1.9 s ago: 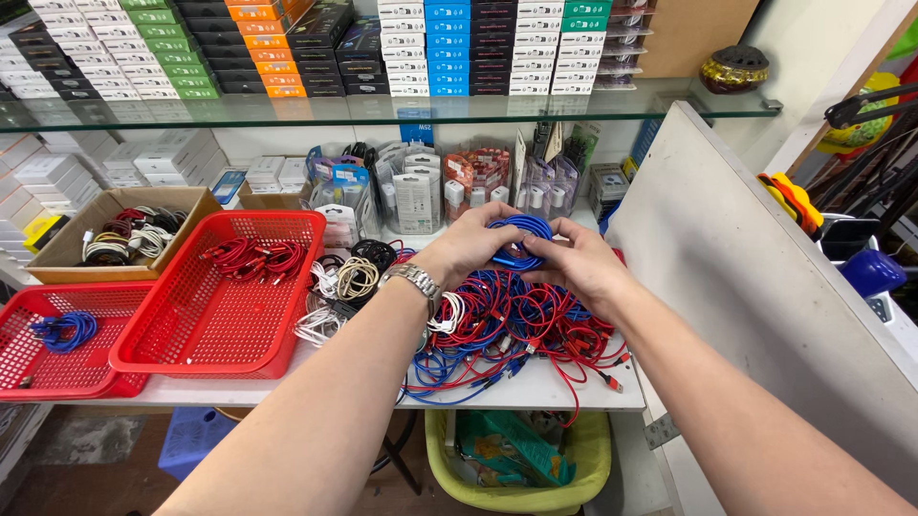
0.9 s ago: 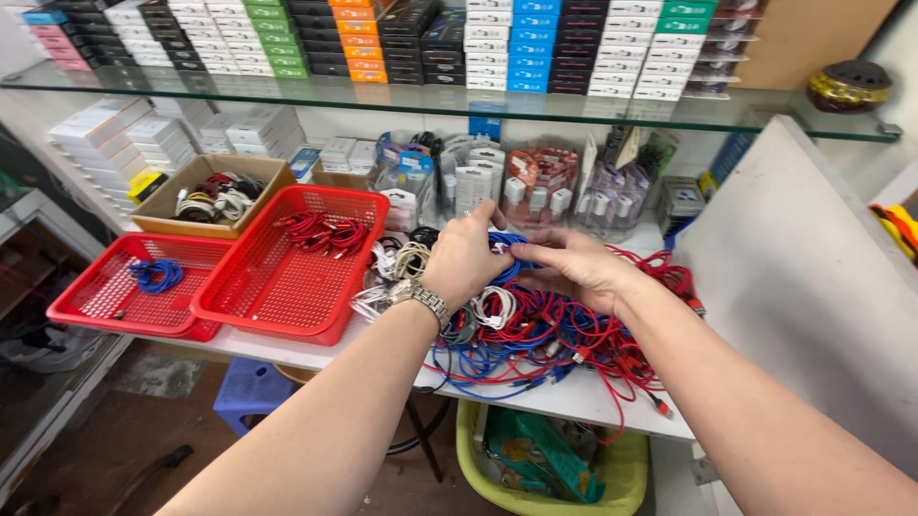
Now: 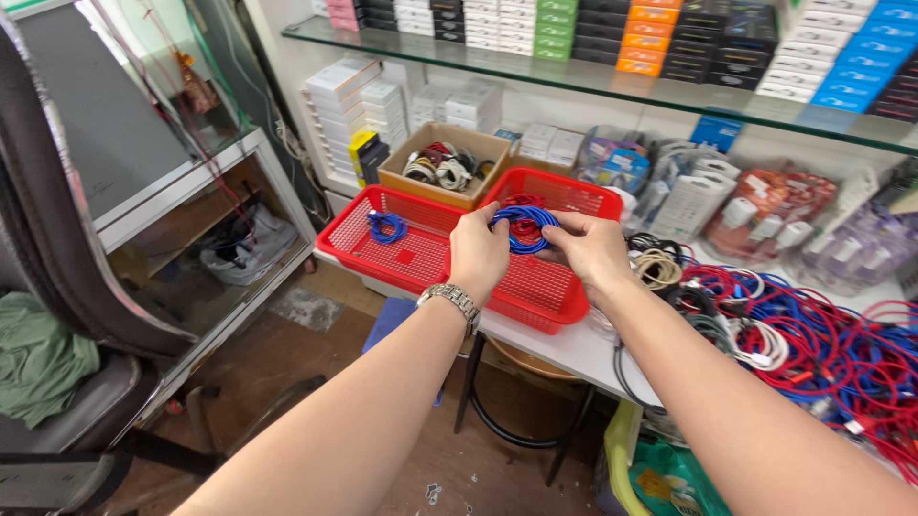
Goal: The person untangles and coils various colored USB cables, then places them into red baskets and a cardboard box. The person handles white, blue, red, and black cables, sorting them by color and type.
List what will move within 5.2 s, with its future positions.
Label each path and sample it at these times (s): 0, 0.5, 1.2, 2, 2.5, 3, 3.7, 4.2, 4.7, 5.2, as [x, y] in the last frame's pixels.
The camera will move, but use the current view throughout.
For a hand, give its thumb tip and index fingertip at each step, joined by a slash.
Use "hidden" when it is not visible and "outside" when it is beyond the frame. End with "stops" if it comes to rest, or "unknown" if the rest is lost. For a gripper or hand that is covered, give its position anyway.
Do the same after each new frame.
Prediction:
blue USB cable: [524, 229] [455, 206] [397, 215] [400, 232] [403, 230] [400, 227] [381, 245] stops
left hand: [504, 220]/[493, 203] [427, 196]/[425, 193] [367, 198]/[361, 196] [380, 212]/[371, 207] [389, 226]/[398, 229] [378, 206]/[376, 213] [482, 182]/[484, 187] [661, 229]/[656, 233] [861, 305]/[842, 288] outside
right hand: [547, 229]/[541, 216] [470, 198]/[465, 190] [404, 202]/[411, 197] [418, 218]/[417, 219] [407, 225]/[407, 216] [410, 215]/[406, 214] [495, 192]/[494, 190] [669, 243]/[668, 239] [870, 338]/[860, 323] outside

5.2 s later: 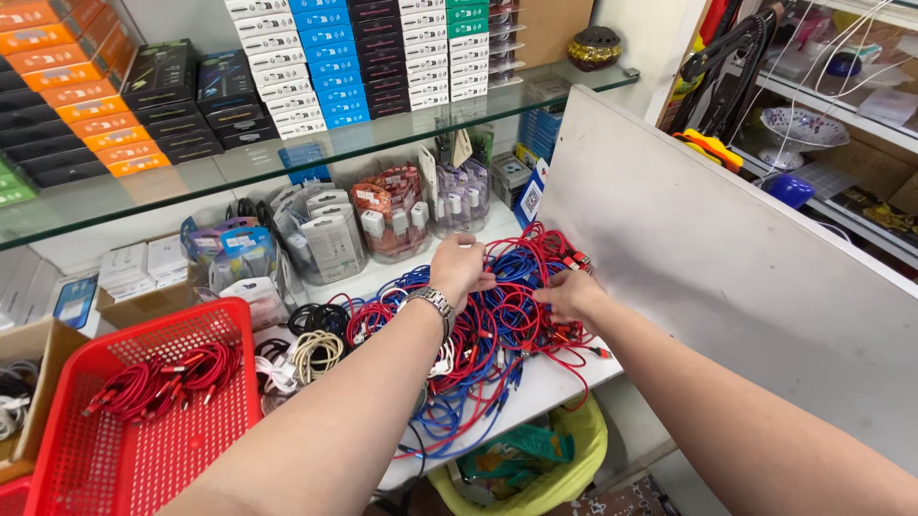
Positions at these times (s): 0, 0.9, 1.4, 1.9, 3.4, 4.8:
blue USB cable: hidden hidden [526, 272] [556, 171] [570, 136] [531, 271]
left hand: [481, 247]/[477, 242] [496, 255]/[507, 263] [448, 289]/[452, 290] [523, 243]/[514, 217] [489, 277]/[472, 285] [509, 253]/[516, 250]
right hand: [535, 295]/[544, 293] [556, 219]/[553, 230] [538, 260]/[545, 265] [571, 128]/[565, 131] [584, 126]/[571, 128] [568, 255]/[560, 266]

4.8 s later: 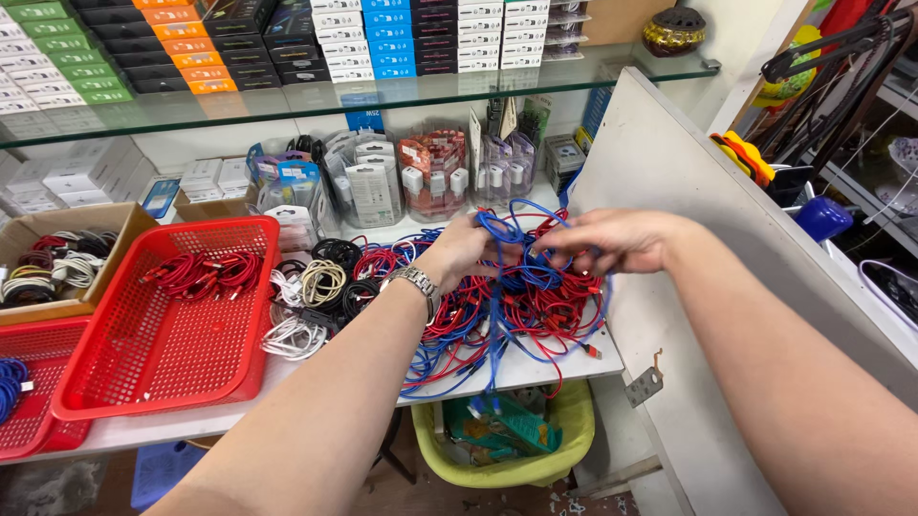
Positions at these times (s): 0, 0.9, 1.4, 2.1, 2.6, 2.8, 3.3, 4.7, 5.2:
blue USB cable: [514, 251] [468, 251] [494, 241] [507, 254] [488, 264] [491, 269] [498, 283] [478, 275] [466, 279]
left hand: [498, 229]/[508, 228] [461, 201]/[459, 215] [500, 260]/[499, 268] [494, 235]/[493, 253] [469, 211]/[471, 221] [451, 201]/[456, 210] [502, 218]/[518, 233] [466, 214]/[457, 241] [455, 236]/[461, 261]
right hand: [550, 242]/[544, 253] [497, 287]/[480, 262] [531, 203]/[532, 199] [520, 200]/[508, 212] [515, 209]/[495, 209] [498, 231]/[485, 240] [501, 247]/[513, 260] [479, 236]/[471, 243] [492, 217]/[485, 229]

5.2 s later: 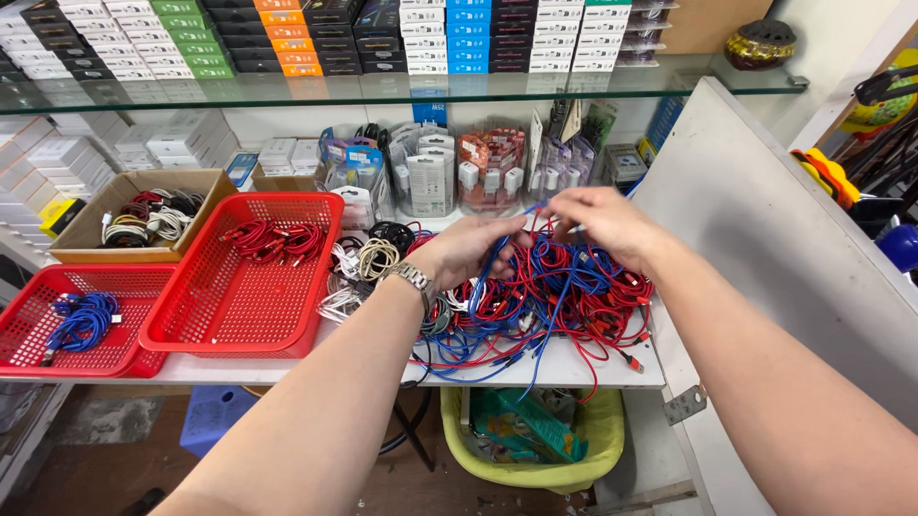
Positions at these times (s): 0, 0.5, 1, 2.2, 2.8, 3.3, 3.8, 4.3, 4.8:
blue USB cable: [524, 265] [500, 236] [496, 254] [526, 251] [458, 279] [454, 254] [434, 236] [441, 245] [451, 265]
left hand: [519, 222]/[521, 247] [446, 173]/[462, 168] [479, 168]/[495, 173] [517, 203]/[532, 216] [473, 252]/[478, 277] [455, 236]/[460, 256] [437, 204]/[453, 208] [421, 201]/[438, 210] [447, 260]/[431, 301]
right hand: [556, 207]/[547, 219] [551, 267]/[547, 278] [516, 308]/[519, 332] [559, 228]/[552, 231] [548, 215]/[543, 226] [477, 268]/[466, 283] [449, 285]/[434, 297] [472, 248]/[466, 259] [477, 264]/[467, 276]

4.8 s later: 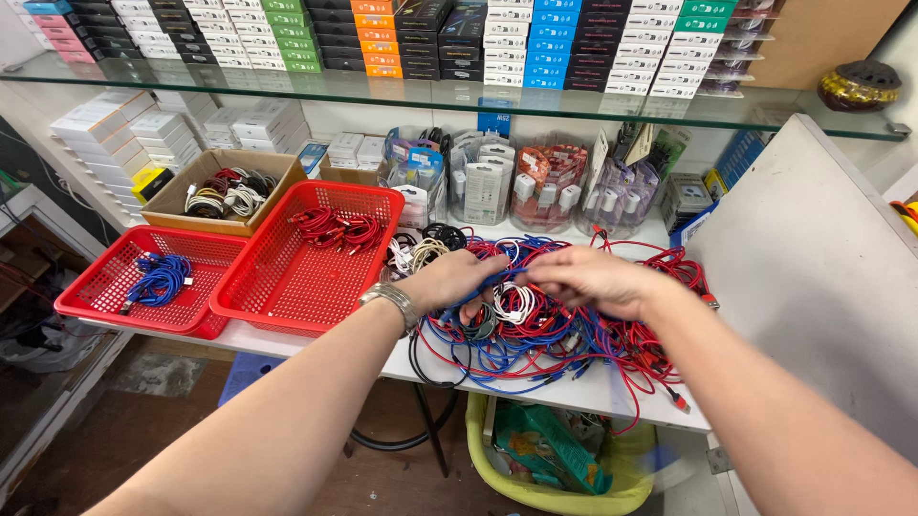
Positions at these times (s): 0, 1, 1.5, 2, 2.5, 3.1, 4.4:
blue USB cable: [505, 269] [489, 282] [513, 260] [530, 227] [549, 242] [553, 237] [234, 259]
left hand: [502, 265]/[480, 303] [496, 244]/[514, 278] [507, 258]/[508, 261] [516, 230]/[520, 228] [530, 242]/[531, 241] [516, 232]/[520, 231] [273, 240]/[294, 245]
right hand: [532, 272]/[519, 282] [513, 279]/[520, 253] [533, 246]/[526, 248] [555, 234]/[544, 227] [577, 241]/[568, 232] [565, 239]/[547, 235] [331, 250]/[328, 238]

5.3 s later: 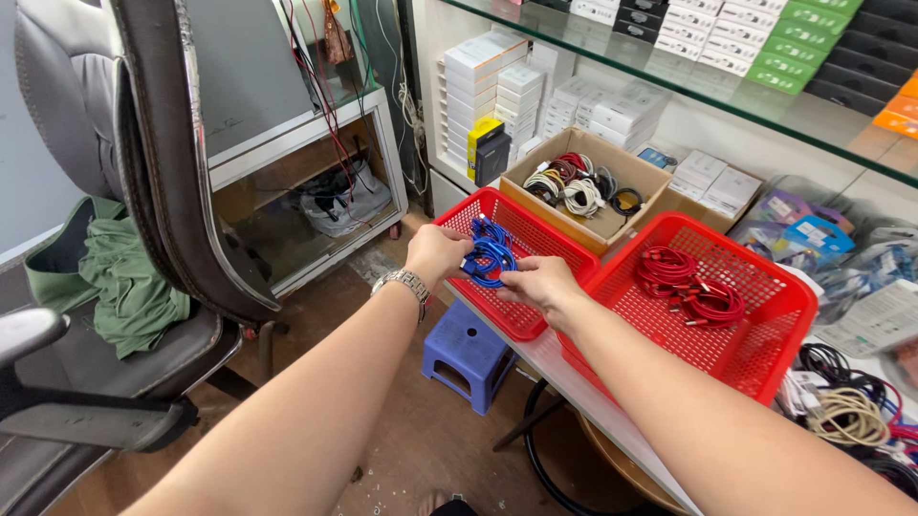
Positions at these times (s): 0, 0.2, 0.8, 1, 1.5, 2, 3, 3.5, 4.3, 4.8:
blue USB cable: [491, 239] [491, 239] [492, 244] [497, 236] [490, 232] [487, 233] [472, 246] stops
blue USB cable: [488, 262] [472, 255] [471, 260] [471, 260] [458, 270] stops
left hand: [471, 244]/[471, 243] [458, 245]/[459, 235] [458, 248]/[468, 238] [460, 248]/[469, 241] [460, 247]/[463, 243] [458, 227]/[461, 228] [588, 223]/[588, 228] [831, 334]/[821, 338] [916, 450]/[915, 451] outside
right hand: [505, 275]/[505, 270] [481, 267]/[480, 266] [499, 251]/[516, 245] [505, 233]/[521, 231] [497, 236]/[512, 239] [504, 247]/[509, 235] [605, 246]/[602, 239] [833, 367]/[821, 359] outside outside

